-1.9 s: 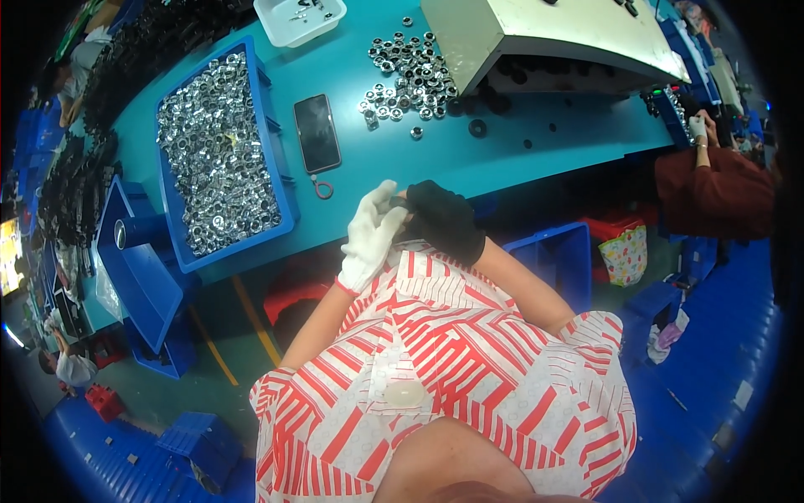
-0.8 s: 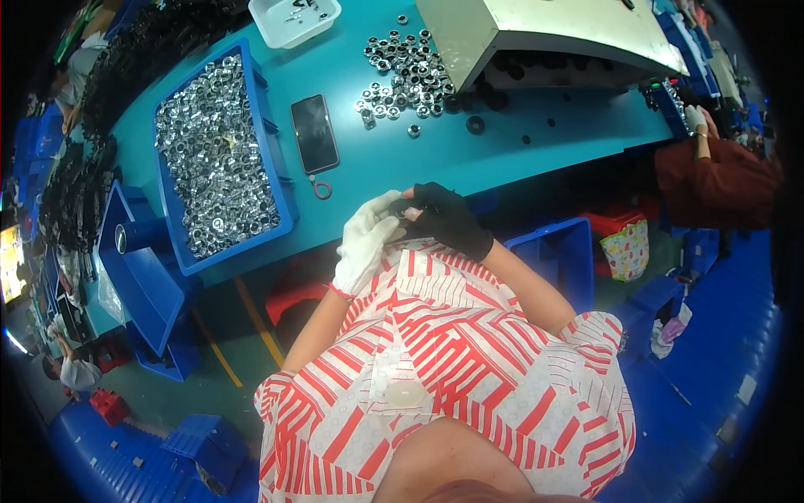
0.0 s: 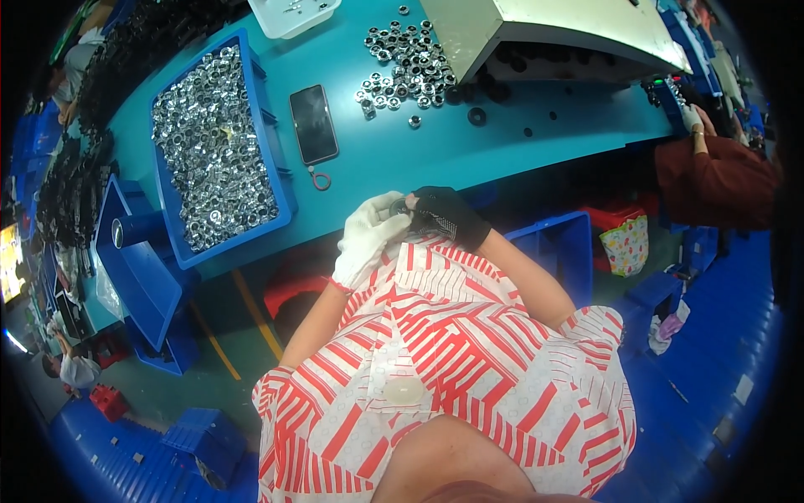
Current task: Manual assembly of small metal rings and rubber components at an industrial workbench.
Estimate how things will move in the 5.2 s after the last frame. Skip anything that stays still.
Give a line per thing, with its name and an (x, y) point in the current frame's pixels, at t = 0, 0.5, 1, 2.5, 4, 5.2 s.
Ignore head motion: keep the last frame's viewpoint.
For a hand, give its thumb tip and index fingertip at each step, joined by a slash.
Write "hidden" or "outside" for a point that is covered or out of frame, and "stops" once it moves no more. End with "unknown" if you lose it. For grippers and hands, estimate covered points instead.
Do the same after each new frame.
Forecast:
chrome wheel hub: hidden hidden hidden (407, 214) (417, 200) (405, 203)
left hand: (407, 216)/(410, 198) (407, 218)/(410, 199) (396, 209)/(404, 196) (393, 214)/(400, 191) (395, 198)/(399, 182) (394, 202)/(399, 184)
right hand: (416, 203)/(408, 204) (416, 202)/(407, 203) (415, 203)/(403, 201) (411, 222)/(405, 205) (422, 207)/(418, 193) (415, 206)/(413, 196)

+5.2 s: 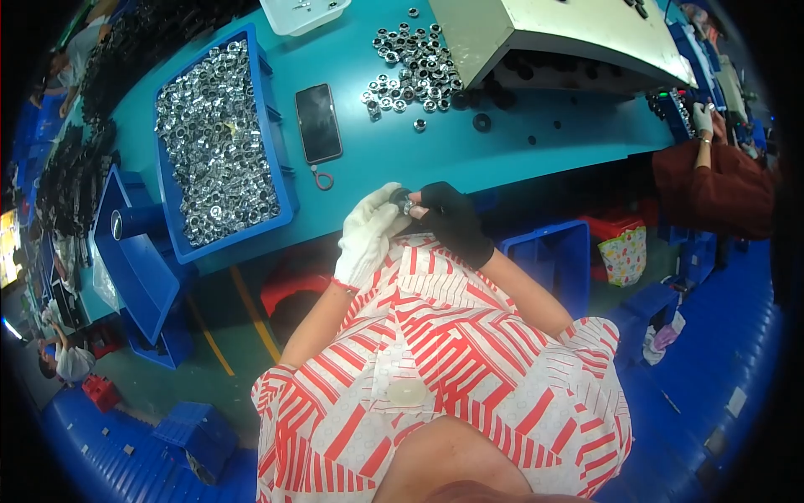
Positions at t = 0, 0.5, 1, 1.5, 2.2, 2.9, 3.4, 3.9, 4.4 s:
left hand: (396, 205)/(401, 187) (402, 211)/(401, 188) (406, 214)/(401, 198) (412, 222)/(404, 189) (407, 229)/(406, 202) (411, 216)/(405, 205) (416, 211)/(411, 199) (414, 215)/(411, 192) (412, 215)/(407, 189)
right hand: (417, 210)/(415, 200) (416, 210)/(415, 191) (411, 223)/(411, 203) (415, 216)/(412, 205) (406, 226)/(415, 214) (409, 220)/(410, 211) (414, 216)/(413, 203) (425, 206)/(422, 196) (414, 227)/(407, 203)

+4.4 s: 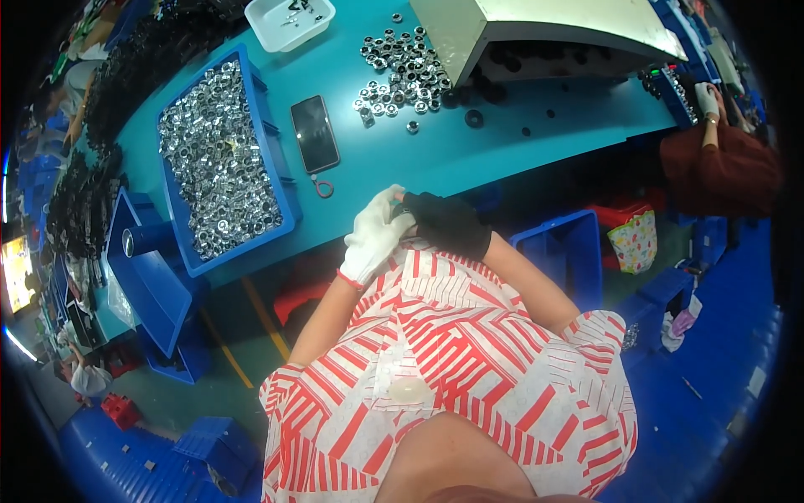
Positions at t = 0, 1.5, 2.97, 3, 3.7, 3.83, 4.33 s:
black rubber tire: (474, 118) (474, 118) (474, 118) (474, 118) (452, 132) (430, 166) (403, 205)
left hand: (410, 215)/(404, 191) (403, 204)/(407, 190) (399, 214)/(396, 207) (399, 214)/(396, 207) (407, 218)/(399, 207) (405, 214)/(390, 190) (413, 226)/(401, 186)
right hand: (413, 227)/(405, 203) (420, 205)/(414, 203) (455, 232)/(463, 217) (455, 227)/(465, 214) (451, 139)/(448, 138) (442, 162)/(429, 168) (420, 197)/(406, 204)

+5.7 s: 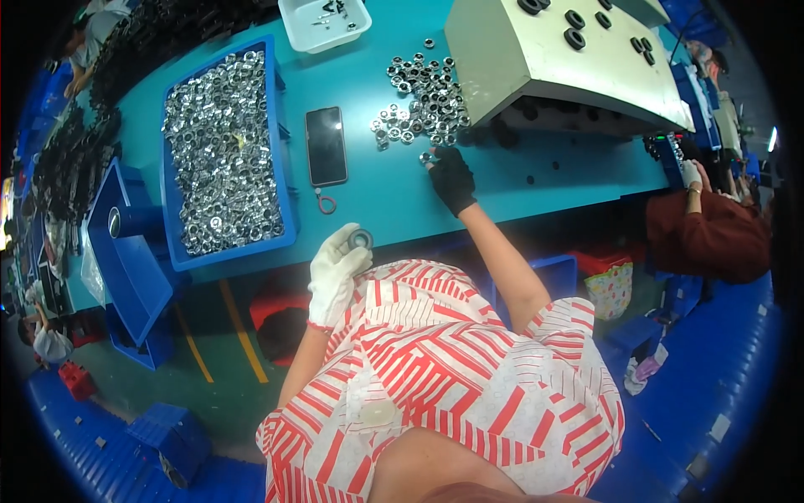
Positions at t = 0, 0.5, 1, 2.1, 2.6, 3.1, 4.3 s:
black rubber tire: (359, 240) (364, 234) (372, 239) (395, 251) (395, 255) (398, 240) hidden
chrome wheel hub: (426, 158) (432, 167) (421, 187) (400, 250) hidden hidden hidden
left hand: (366, 249)/(356, 227) (369, 244)/(365, 223) (377, 249)/(369, 225) (404, 254)/(393, 225) (401, 256)/(395, 236) (401, 246)/(395, 224) (402, 241)/(399, 226)
right hand: (431, 167)/(435, 154) (430, 171)/(436, 164) (425, 196)/(426, 182) (404, 253)/(405, 232) (404, 257)/(404, 244) (403, 252)/(405, 232) (403, 249)/(404, 223)

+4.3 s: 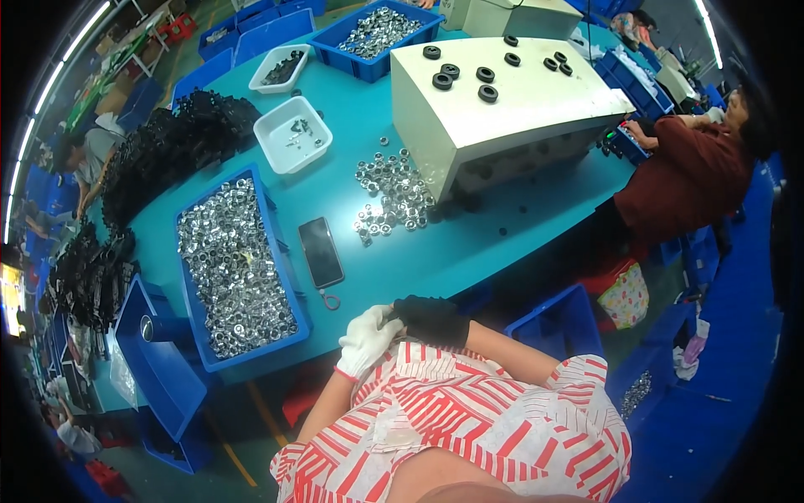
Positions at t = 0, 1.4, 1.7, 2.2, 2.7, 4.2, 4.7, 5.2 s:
right hand: (402, 328)/(397, 306) (406, 335)/(398, 312) (404, 334)/(397, 314) (407, 322)/(402, 316) (409, 313)/(406, 309) (411, 331)/(405, 312) (409, 325)/(405, 309) (411, 311)/(407, 309)

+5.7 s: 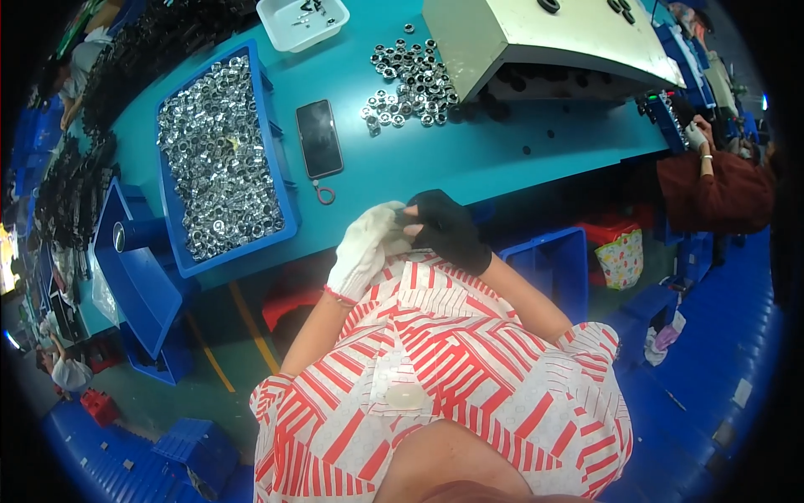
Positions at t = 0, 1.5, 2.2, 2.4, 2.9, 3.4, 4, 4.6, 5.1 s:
black rubber tire: (403, 218) (403, 226) (424, 224) (453, 237) hidden hidden hidden hidden hidden
chrome wheel hub: hidden hidden (425, 225) (453, 237) hidden hidden hidden hidden hidden
black rubber tire: (455, 114) (455, 114) (455, 114) (455, 114) (455, 114) (455, 114) (453, 109) (457, 119) (471, 149)
left hand: (397, 216)/(401, 203) (413, 236)/(407, 208) (398, 205)/(412, 208) (385, 211)/(393, 213) (387, 221)/(392, 223) (401, 231)/(408, 234) (376, 226)/(383, 228) (368, 220)/(375, 218) (376, 209)/(384, 208)
right hand: (412, 226)/(411, 207) (413, 228)/(412, 225) (421, 242)/(427, 213) (448, 247)/(452, 226) (491, 206)/(498, 198) (467, 133)/(467, 119) (455, 117)/(461, 106) (461, 119)/(468, 102) (471, 144)/(469, 142)

